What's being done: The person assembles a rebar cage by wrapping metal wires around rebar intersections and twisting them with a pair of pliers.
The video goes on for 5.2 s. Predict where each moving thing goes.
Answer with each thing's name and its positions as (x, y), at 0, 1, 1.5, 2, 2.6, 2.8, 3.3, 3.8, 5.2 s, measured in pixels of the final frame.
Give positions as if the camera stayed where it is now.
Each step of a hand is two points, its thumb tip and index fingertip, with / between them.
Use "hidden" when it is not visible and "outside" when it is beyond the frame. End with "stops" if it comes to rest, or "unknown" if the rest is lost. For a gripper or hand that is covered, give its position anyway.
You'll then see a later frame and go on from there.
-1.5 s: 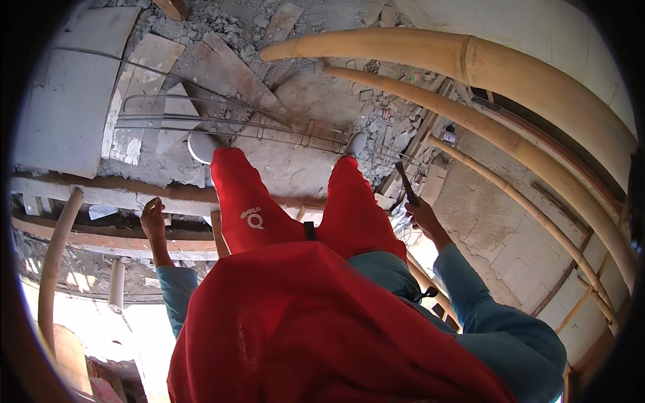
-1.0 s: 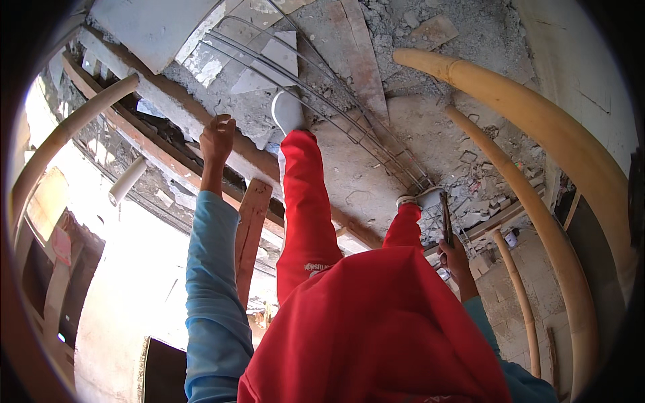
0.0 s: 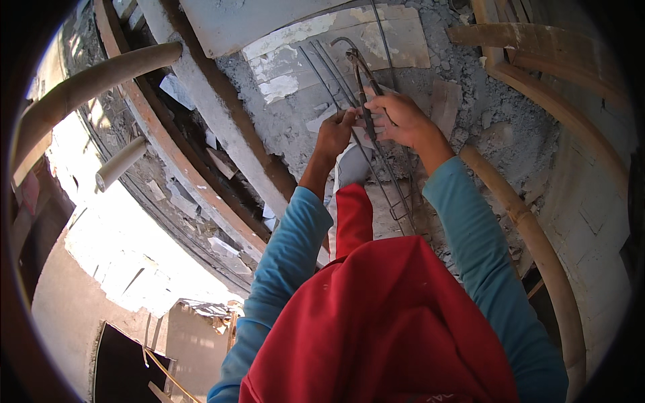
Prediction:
dark metal pliers: (364, 96) (363, 48) (362, 50) (363, 44) (355, 50) (355, 51) (334, 59) (347, 87) (361, 64)
thin tie wire: hidden hidden hidden hidden (333, 67) (290, 70) (318, 71) hidden (294, 92)
left hand: (352, 106)/(355, 115) (395, 68)/(398, 74) (400, 70)/(403, 74) (391, 66)/(397, 72) (364, 75)/(351, 81) (318, 65)/(310, 70) (332, 78)/(330, 78) (330, 81)/(331, 81) (311, 101)/(309, 99)
right hand: (368, 103)/(362, 97) (387, 39)/(373, 51) (383, 32)/(367, 50) (375, 28)/(372, 40) (367, 50)/(360, 46) (352, 48)/(355, 51) (324, 63)/(330, 63) (329, 70)/(329, 75) (361, 75)/(352, 71)

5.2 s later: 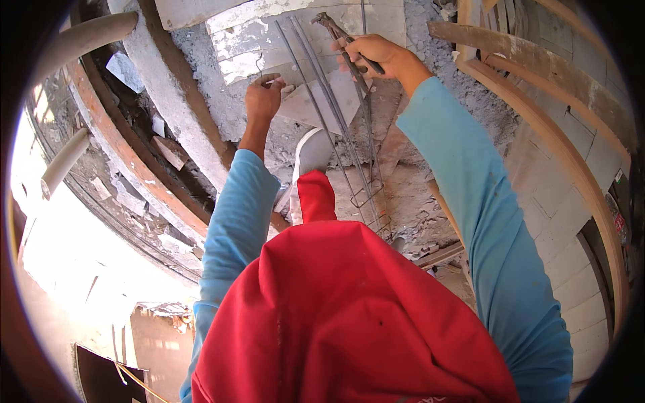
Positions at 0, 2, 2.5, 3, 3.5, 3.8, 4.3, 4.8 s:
dark metal pliers: (346, 44) (488, 360) (441, 370) (440, 394) (408, 343) (397, 312) (417, 290) (440, 298)
thin tie wire: (261, 69) hidden (447, 335) (434, 373) (481, 329) (501, 305) hidden hidden
left hand: (280, 79)/(277, 77) (442, 317)/(440, 310) (447, 342)/(437, 334) (433, 377)/(427, 372) (492, 313)/(484, 309) (499, 308)/(494, 301) (473, 307)/(473, 299) (456, 312)/(459, 304)
right hand: (346, 56)/(333, 51) (453, 362)/(464, 357) (420, 369)/(432, 365) (432, 389)/(439, 387) (408, 340)/(408, 340) (399, 310)/(400, 307) (419, 285)/(421, 283) (446, 290)/(445, 288)

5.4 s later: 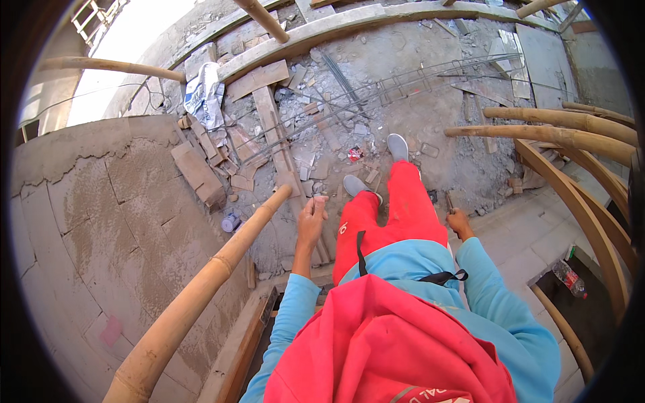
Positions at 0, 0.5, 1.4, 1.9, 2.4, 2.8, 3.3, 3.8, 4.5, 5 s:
dark metal pliers: (450, 206) (422, 148) (422, 124) stops
thin tie wire: hidden (346, 143) hidden hidden (412, 112) (404, 108) hidden hidden (395, 117) (383, 115)
rectangular steel stirrup: hidden (385, 92) (385, 92) (383, 96) (371, 99) (374, 100) stops
rectangular steel stirrup: hidden (401, 88) (401, 88) (398, 87) (384, 93) (384, 93) (387, 91) (411, 82) stops
rectangular steel stirrup: hidden hidden hidden hidden (398, 87) (398, 87) (397, 84) (420, 78) (417, 83) (417, 83)
left hand: (317, 197)/(327, 200) (346, 145)/(355, 146) (395, 113)/(390, 101) (381, 111)/(382, 84) (375, 112)/(374, 85) (379, 112)/(378, 84) (380, 110)/(379, 83) (384, 108)/(383, 81) (381, 112)/(376, 101) (379, 107)/(377, 109)
right hand: (448, 214)/(448, 214) (422, 160)/(426, 156) (410, 100)/(407, 100) (404, 92)/(408, 91) (411, 99)/(406, 97) (403, 98)/(400, 98) (392, 93)/(396, 95) (415, 85)/(418, 88) (396, 116)/(391, 114) (387, 118)/(383, 117)

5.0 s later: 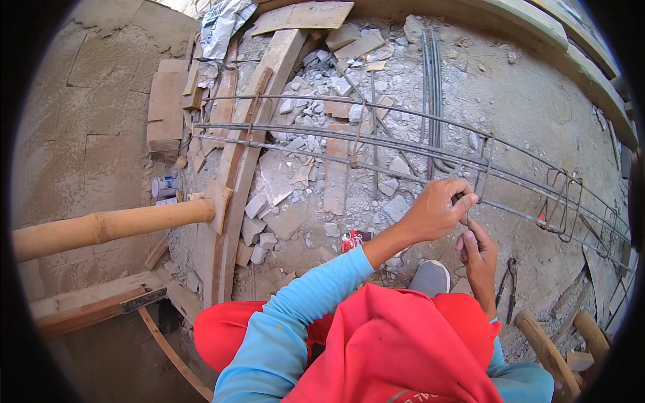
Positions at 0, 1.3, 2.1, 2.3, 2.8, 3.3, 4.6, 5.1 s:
thin tie wire: (467, 220) (477, 201) (482, 202) (482, 202) (483, 203) (481, 204) (477, 214) (476, 202)
left hand: (474, 199)/(467, 198) (476, 181)/(473, 186) (487, 182)/(473, 181) (488, 189)/(470, 188) (465, 207)/(472, 184) (462, 198)/(468, 179) (475, 180)/(469, 172) (475, 180)/(470, 169)
right hand: (467, 230)/(460, 220) (478, 209)/(476, 197) (484, 207)/(481, 198) (485, 206)/(483, 194) (489, 205)/(487, 192) (488, 206)/(487, 192) (488, 198)/(485, 189) (478, 192)/(485, 196)

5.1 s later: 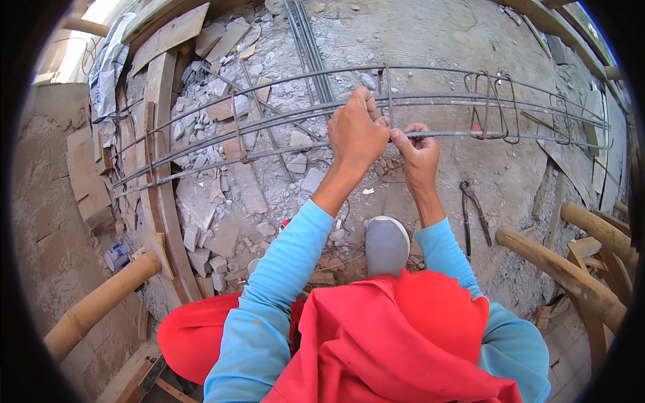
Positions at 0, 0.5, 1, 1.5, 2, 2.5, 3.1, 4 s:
left hand: (382, 121)/(371, 112) (382, 119)/(367, 108) (381, 116)/(366, 112) (383, 118)/(363, 123) (394, 141)/(387, 147) (390, 143)/(383, 132) (390, 135)/(386, 132) (381, 129)/(384, 123)
right hand: (392, 131)/(403, 132) (406, 140)/(406, 130) (412, 129)/(404, 123) (404, 135)/(398, 122) (398, 135)/(398, 128) (400, 135)/(398, 129) (413, 136)/(406, 124) (388, 137)/(401, 132)

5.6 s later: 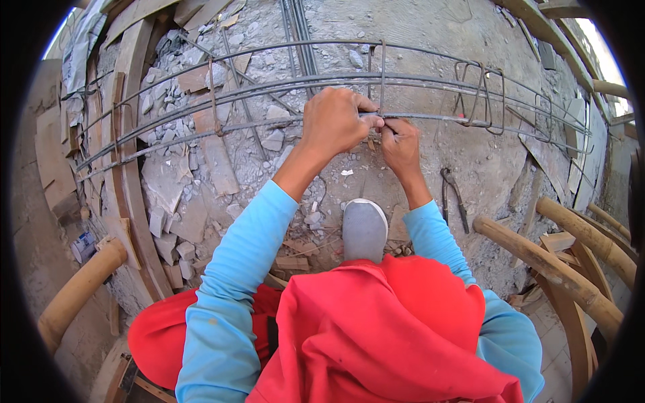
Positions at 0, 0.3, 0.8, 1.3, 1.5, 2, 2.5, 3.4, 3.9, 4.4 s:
dark metal pliers: (451, 196) (451, 196) (451, 196) (451, 196) (451, 196) (451, 196) (451, 196) (468, 185) (450, 123) (437, 117)
thin tie wire: (383, 125) (385, 127) (389, 136) (387, 122) (380, 107) (387, 128) (409, 129) (409, 129) (407, 120) (420, 137)
long rebar cage: (348, 81) (348, 81) (348, 81) (348, 81) (348, 81) (348, 81) (348, 81) (349, 70) (342, 68) (343, 69)
left hand: (381, 121)/(369, 109) (379, 119)/(372, 105) (378, 115)/(384, 113) (380, 121)/(381, 91) (384, 120)/(373, 95) (385, 120)/(371, 98) (382, 125)/(399, 81) (382, 122)/(405, 51) stops
right hand: (386, 125)/(376, 105) (399, 140)/(387, 126) (399, 145)/(393, 145) (397, 128)/(397, 121) (388, 104)/(386, 98) (389, 132)/(401, 153) (458, 175)/(476, 160) (472, 211)/(462, 197) (490, 150)/(457, 120) (481, 153)/(443, 108)

